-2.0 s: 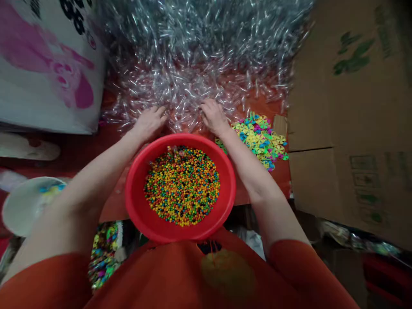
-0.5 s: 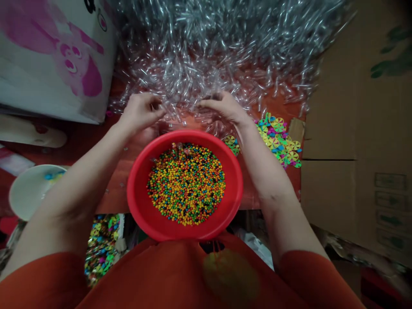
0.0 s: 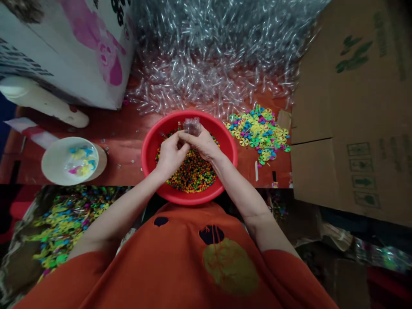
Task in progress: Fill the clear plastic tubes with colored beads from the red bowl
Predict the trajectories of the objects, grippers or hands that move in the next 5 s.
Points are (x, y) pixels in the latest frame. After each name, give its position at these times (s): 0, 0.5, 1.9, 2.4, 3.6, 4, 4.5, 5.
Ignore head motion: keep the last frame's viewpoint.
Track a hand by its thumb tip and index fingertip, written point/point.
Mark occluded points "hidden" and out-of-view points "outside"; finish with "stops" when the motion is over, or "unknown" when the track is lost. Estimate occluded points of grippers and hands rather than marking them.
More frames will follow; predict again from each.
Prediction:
red bowl of colored beads: (189, 157) (189, 157) (194, 155) (194, 155) (194, 152) stops
bunch of clear plastic tubes: (192, 128) (184, 151) (190, 155) (198, 157) (195, 159) (180, 160) stops
left hand: (188, 145)/(190, 135) (192, 150)/(187, 143) (158, 163)/(153, 148) (160, 161)/(154, 148) (163, 159)/(155, 146) (163, 158)/(156, 146) (164, 156)/(156, 146) (166, 155)/(157, 146)
right hand: (177, 131)/(184, 128) (184, 156)/(178, 149) (195, 161)/(187, 157) (204, 164)/(197, 152) (203, 165)/(194, 153) (184, 169)/(174, 161) stops

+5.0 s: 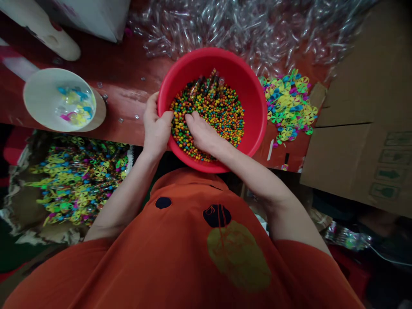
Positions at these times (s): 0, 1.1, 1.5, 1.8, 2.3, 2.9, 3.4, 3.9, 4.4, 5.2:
bunch of clear plastic tubes: (191, 118) (193, 121) (199, 112) (200, 109) (201, 120) (200, 127) (195, 119) (198, 111) (201, 107) (201, 92)
left hand: (175, 108)/(165, 94) (174, 111)/(167, 95) (169, 114)/(160, 88) (194, 118)/(195, 105) (185, 113)/(183, 100) (178, 108)/(164, 88) (172, 106)/(165, 92) (197, 120)/(200, 104) (197, 115)/(198, 101) (202, 102)/(199, 98)
right hand: (195, 134)/(183, 123) (192, 135)/(182, 122) (189, 131)/(187, 114) (190, 129)/(187, 110) (201, 132)/(197, 114) (207, 135)/(196, 119) (188, 135)/(184, 119) (195, 128)/(189, 111) (200, 113)/(198, 106) (221, 97)/(223, 96)

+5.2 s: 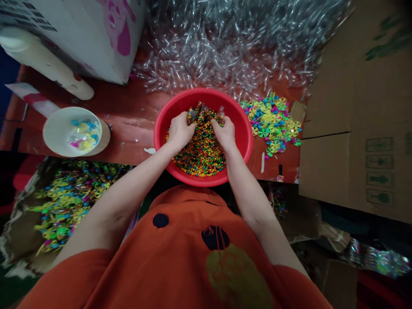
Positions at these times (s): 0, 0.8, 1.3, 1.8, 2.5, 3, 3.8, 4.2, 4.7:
bunch of clear plastic tubes: (192, 117) (200, 113) stops
clear plastic tube: (221, 114) (216, 127) (205, 138) (183, 146) (190, 143) (188, 139) (228, 119) (220, 115) (220, 115)
left hand: (194, 125)/(192, 121) (202, 125)/(199, 117) (180, 124)/(177, 116) (163, 129)/(165, 120) stops
right hand: (211, 119)/(213, 118) (216, 123)/(217, 119) (206, 142)/(203, 138) (182, 153)/(180, 148) (191, 148)/(186, 151) (186, 146)/(186, 140) (226, 125)/(226, 118) (205, 122)/(209, 122) (203, 123)/(205, 124)

